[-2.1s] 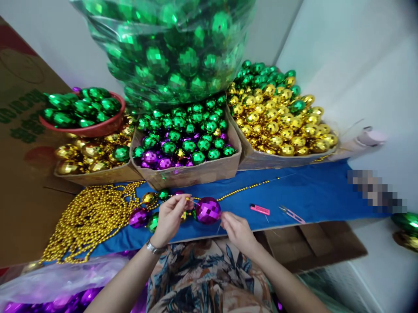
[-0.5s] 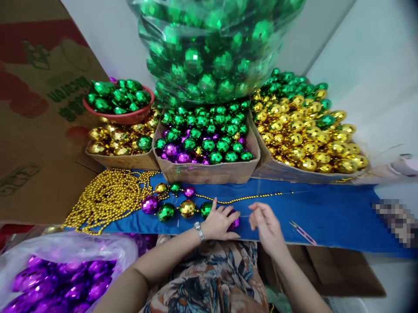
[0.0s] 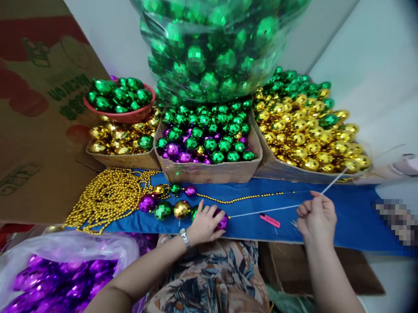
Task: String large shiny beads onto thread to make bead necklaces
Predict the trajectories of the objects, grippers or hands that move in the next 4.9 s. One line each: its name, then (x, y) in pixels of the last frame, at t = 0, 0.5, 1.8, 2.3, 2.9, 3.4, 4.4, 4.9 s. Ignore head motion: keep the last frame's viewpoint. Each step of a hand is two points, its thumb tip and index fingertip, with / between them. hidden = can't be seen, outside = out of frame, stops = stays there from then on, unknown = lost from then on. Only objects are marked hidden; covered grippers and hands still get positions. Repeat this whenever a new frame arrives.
large purple faceted bead: (221, 221) (213, 201) (214, 210) stops
gold faceted bead: hidden hidden hidden (211, 162) (212, 168) (226, 183) (222, 197) (209, 198)
purple, green and gold bead necklace: (182, 210) (174, 219) (176, 211) stops
long threading needle: (334, 182) (380, 180) (256, 186) (222, 189) (223, 191) (227, 198) (215, 187) (197, 191)
left hand: (224, 230)/(224, 212) (212, 211)/(216, 197) (207, 151)/(210, 137) (196, 158)/(205, 160) (197, 163)/(206, 165) (211, 182)/(214, 173) (160, 176)/(159, 175) (174, 177)/(174, 173)
right hand: (314, 193)/(311, 194) (342, 186)/(337, 188) (259, 201)/(251, 194) (239, 208)/(231, 202) (240, 210)/(232, 202) (238, 210)/(229, 204) (234, 212)/(228, 208) (223, 212)/(216, 211)

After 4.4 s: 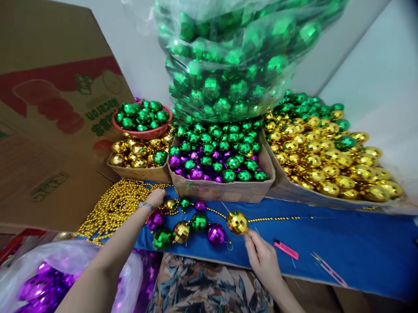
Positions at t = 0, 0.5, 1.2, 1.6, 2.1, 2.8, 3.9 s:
gold faceted bead: (237, 223) (220, 224) (227, 224) (243, 231) stops
long threading needle: (226, 208) (208, 211) (216, 213) (230, 213) (247, 213) hidden (235, 215)
left hand: (171, 191)/(169, 190) (187, 195)/(186, 190) (215, 211)/(213, 207) (234, 224)/(236, 225) (241, 224)/(244, 211) (235, 185)/(234, 173) (218, 186)/(220, 186)
right hand: (247, 238)/(240, 234) (235, 237)/(227, 235) (242, 238)/(235, 232) (252, 241)/(245, 229) (251, 227)/(243, 223) (291, 231)/(279, 225) (253, 239)/(243, 233)

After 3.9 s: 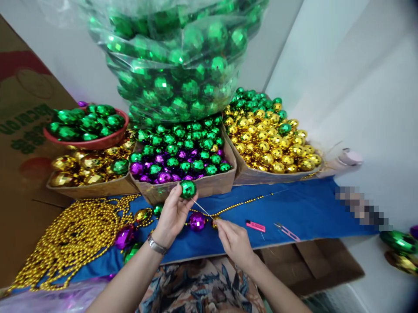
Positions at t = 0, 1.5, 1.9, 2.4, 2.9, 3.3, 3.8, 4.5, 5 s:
green faceted bead: (188, 190) (199, 222) (200, 220) (211, 221) (225, 222) (236, 223) (229, 219) (224, 216) (224, 216)
purple, green and gold bead necklace: (150, 237) (150, 237) (150, 237) (150, 237) (150, 237) (150, 237) (155, 238) (152, 246) (152, 246)
long threading needle: (204, 210) (188, 213) (188, 211) (206, 207) (224, 203) (238, 200) (309, 187) (288, 192) (225, 203)
left hand: (181, 185)/(184, 185) (148, 197)/(150, 194) (176, 205)/(178, 200) (200, 212)/(200, 209) (224, 210)/(225, 211) (235, 222)/(240, 209) (228, 226)/(233, 218) (206, 167)/(206, 166) (171, 173)/(171, 170)
right hand: (221, 227)/(212, 224) (211, 230)/(207, 234) (213, 230)/(209, 234) (222, 228)/(218, 226) (235, 222)/(229, 212) (242, 211)/(234, 207) (294, 200)/(285, 198) (279, 210)/(271, 206) (238, 220)/(229, 217)

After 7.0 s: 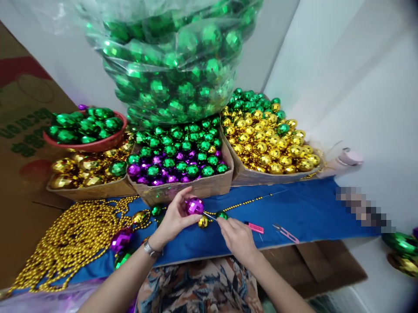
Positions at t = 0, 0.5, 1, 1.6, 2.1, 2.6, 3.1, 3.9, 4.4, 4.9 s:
smaller purple faceted bead: (195, 207) (203, 217) (198, 218) (216, 216) (255, 199) (214, 218) (192, 227) (199, 226) (217, 233) (225, 233)
long threading needle: (210, 217) (201, 206) (195, 210) (212, 205) (252, 185) (214, 210) (187, 220) (187, 221) hidden hidden
left hand: (200, 217)/(192, 188) (145, 201)/(145, 197) (139, 199)/(136, 202) (182, 219)/(182, 216) (205, 235)/(208, 232) (127, 208)/(126, 210) (135, 203)/(137, 202) (179, 216)/(178, 209) (209, 233)/(211, 230) (222, 225)/(225, 218)
right hand: (222, 224)/(216, 220) (222, 228)/(216, 226) (217, 230)/(210, 230) (223, 226)/(221, 235) (259, 215)/(256, 223) (226, 230)/(227, 238) (209, 235)/(206, 241) (213, 236)/(208, 236) (227, 242)/(220, 233) (230, 230)/(224, 230)

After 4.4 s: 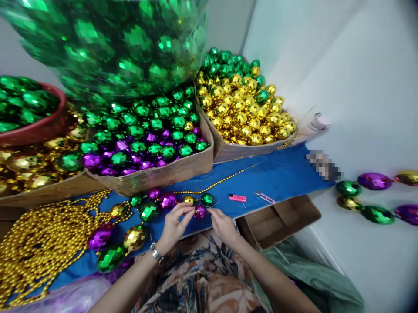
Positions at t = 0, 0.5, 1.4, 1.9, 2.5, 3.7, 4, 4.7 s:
gold faceted bead: (189, 202) (189, 202) (189, 202) hidden hidden (192, 205) (191, 206) (189, 213)
green faceted bead: (208, 200) (208, 200) hidden hidden hidden (211, 202) (206, 201) (204, 211)
smaller purple faceted bead: (200, 212) (205, 213) (219, 208) (219, 216) (219, 216) (225, 187) (212, 185) (208, 209)
purple, green and gold bead necklace: (135, 239) (135, 239) (136, 239) (134, 242) (134, 241) (157, 205) (151, 217) (146, 232)
long threading needle: hidden hidden (243, 159) hidden hidden (276, 185) stops
left hand: (194, 213)/(196, 210) (205, 204)/(208, 196) (218, 204)/(222, 197) (223, 189)/(226, 183) (217, 199)/(218, 203) (206, 176)/(203, 179) (198, 171)/(197, 175) (199, 178)/(199, 180)
right hand: (213, 216)/(206, 210) (214, 206)/(209, 207) (240, 177)/(232, 178) (258, 165)/(249, 165) (281, 157)/(271, 158) (261, 174)/(263, 169) (256, 163)/(258, 161) (210, 179)/(209, 179)

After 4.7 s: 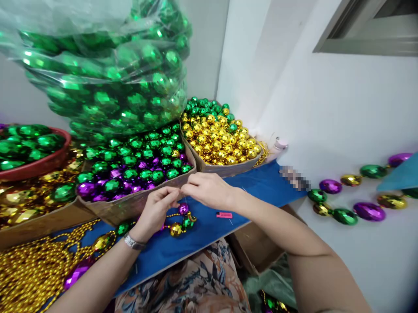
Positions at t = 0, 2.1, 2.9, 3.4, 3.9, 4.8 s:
large purple faceted bead: hidden (177, 233) (177, 236) (184, 232) (187, 237) (191, 241)
gold faceted bead: (176, 230) (176, 217) hidden hidden (184, 218) (189, 222)
green faceted bead: (187, 223) (171, 213) (173, 218) hidden hidden hidden
smaller purple faceted bead: (184, 210) (163, 208) hidden hidden hidden hidden
purple, green and gold bead necklace: (134, 252) (125, 287) (129, 287) (140, 271) stops
left hand: (181, 192)/(182, 194) (190, 187)/(187, 195) (187, 199)/(181, 206) (192, 202)/(188, 209) (181, 198)/(178, 205) (170, 200)/(169, 206)

